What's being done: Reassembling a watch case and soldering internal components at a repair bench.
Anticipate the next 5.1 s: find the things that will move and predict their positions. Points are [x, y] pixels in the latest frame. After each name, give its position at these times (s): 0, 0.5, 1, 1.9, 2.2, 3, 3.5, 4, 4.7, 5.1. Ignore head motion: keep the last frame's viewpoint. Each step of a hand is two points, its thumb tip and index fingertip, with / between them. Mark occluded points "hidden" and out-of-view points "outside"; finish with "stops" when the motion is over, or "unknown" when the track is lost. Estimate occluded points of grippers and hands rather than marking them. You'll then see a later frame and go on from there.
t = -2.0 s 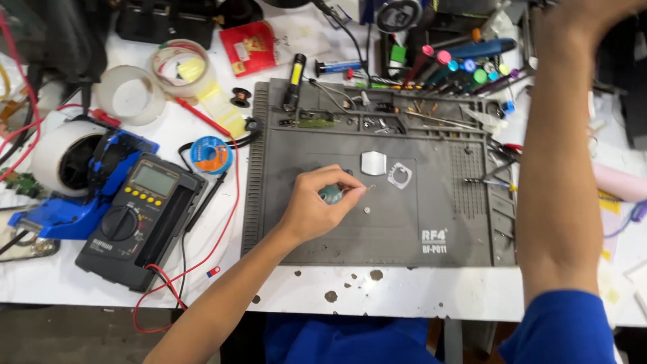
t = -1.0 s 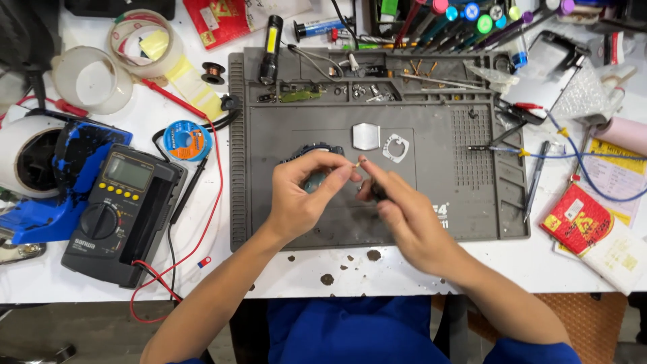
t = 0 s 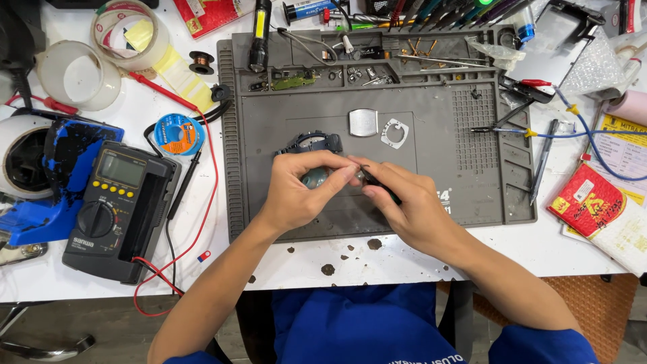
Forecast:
green-handled cutting pliers: [374, 183] hidden hidden [535, 211] stops
teal spool of copper desoldering wick: [315, 178] [316, 179] [321, 177] [328, 187] [328, 189] [334, 192] [337, 186] [342, 192] [327, 183] [329, 182]
black soldering iron: hidden hidden hidden hidden hidden hidden hidden hidden [444, 188] [433, 195]
left hand: [352, 169]/[361, 171] [350, 170]/[355, 178] [353, 169]/[356, 171] [359, 190]/[362, 187] [361, 189]/[365, 188] [356, 176]/[356, 182] [356, 171]/[351, 177] [354, 177]/[351, 181] [345, 175]/[343, 184] [346, 175]/[344, 184]
right hand: [364, 183]/[352, 157] [584, 177]/[598, 163] [578, 173]/[585, 134] [369, 189]/[367, 187] [366, 188]/[366, 191] [408, 157]/[402, 150] unknown

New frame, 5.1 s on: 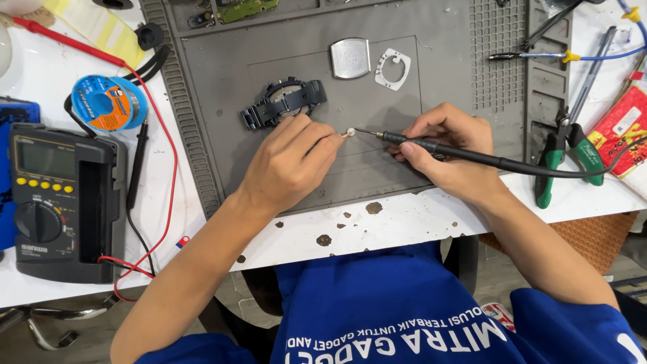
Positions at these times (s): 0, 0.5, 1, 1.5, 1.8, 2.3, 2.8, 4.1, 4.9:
left hand: [337, 135]/[334, 147] [334, 134]/[333, 147] [332, 133]/[335, 146] [337, 136]/[332, 149] [336, 136]/[331, 148] [328, 137]/[329, 148] [328, 136]/[325, 148] [328, 139]/[324, 149] [323, 141]/[317, 150]

